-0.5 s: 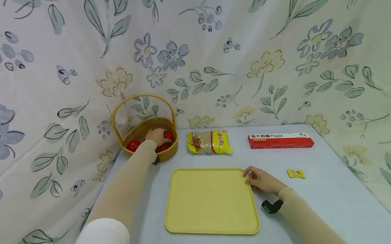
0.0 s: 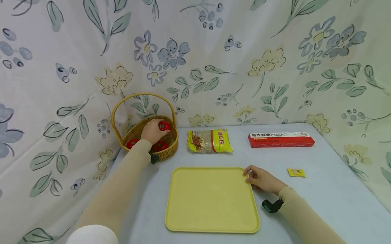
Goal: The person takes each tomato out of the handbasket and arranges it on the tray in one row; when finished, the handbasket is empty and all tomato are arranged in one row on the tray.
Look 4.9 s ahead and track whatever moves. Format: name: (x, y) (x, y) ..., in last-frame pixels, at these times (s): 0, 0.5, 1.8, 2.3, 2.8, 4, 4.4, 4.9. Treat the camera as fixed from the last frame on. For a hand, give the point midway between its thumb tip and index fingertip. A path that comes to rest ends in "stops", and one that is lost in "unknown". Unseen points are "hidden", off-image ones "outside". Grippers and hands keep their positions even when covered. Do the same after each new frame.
red tomato: (164, 127) (175, 142) (179, 180) stops
red tomato: (161, 146) (161, 146) (161, 146) (161, 146) (161, 146) (161, 146) (160, 140) (172, 140)
left hand: (165, 127) (178, 141) (182, 181) (183, 180) (169, 151) (162, 147) (162, 141) (174, 141)

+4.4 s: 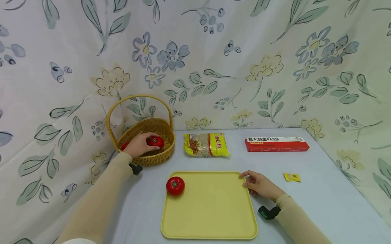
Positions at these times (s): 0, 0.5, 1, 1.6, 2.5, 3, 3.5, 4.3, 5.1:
red tomato: (156, 142) (170, 143) (194, 168) (196, 184) stops
left hand: (158, 143) (172, 144) (195, 169) (198, 185) (199, 187) (195, 172) (156, 130) (152, 140) (150, 143)

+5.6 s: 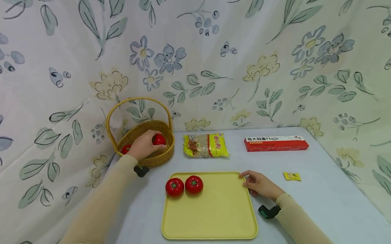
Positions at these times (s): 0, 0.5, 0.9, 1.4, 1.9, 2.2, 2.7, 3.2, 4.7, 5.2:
red tomato: (158, 141) (187, 150) (207, 167) (214, 181) stops
red tomato: (127, 150) (127, 150) (127, 150) (127, 150) (127, 150) (127, 150) (127, 150) (127, 150) (137, 147) (146, 146)
left hand: (162, 141) (193, 151) (214, 170) (221, 185) (221, 188) (221, 188) (218, 175) (168, 138) (141, 148) (150, 146)

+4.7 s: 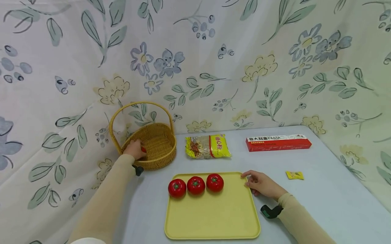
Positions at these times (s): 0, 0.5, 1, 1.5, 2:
red tomato: (140, 150) (148, 148) (170, 144) (215, 165) (234, 179)
left hand: (143, 150) (153, 148) (175, 143) (221, 167) (240, 181)

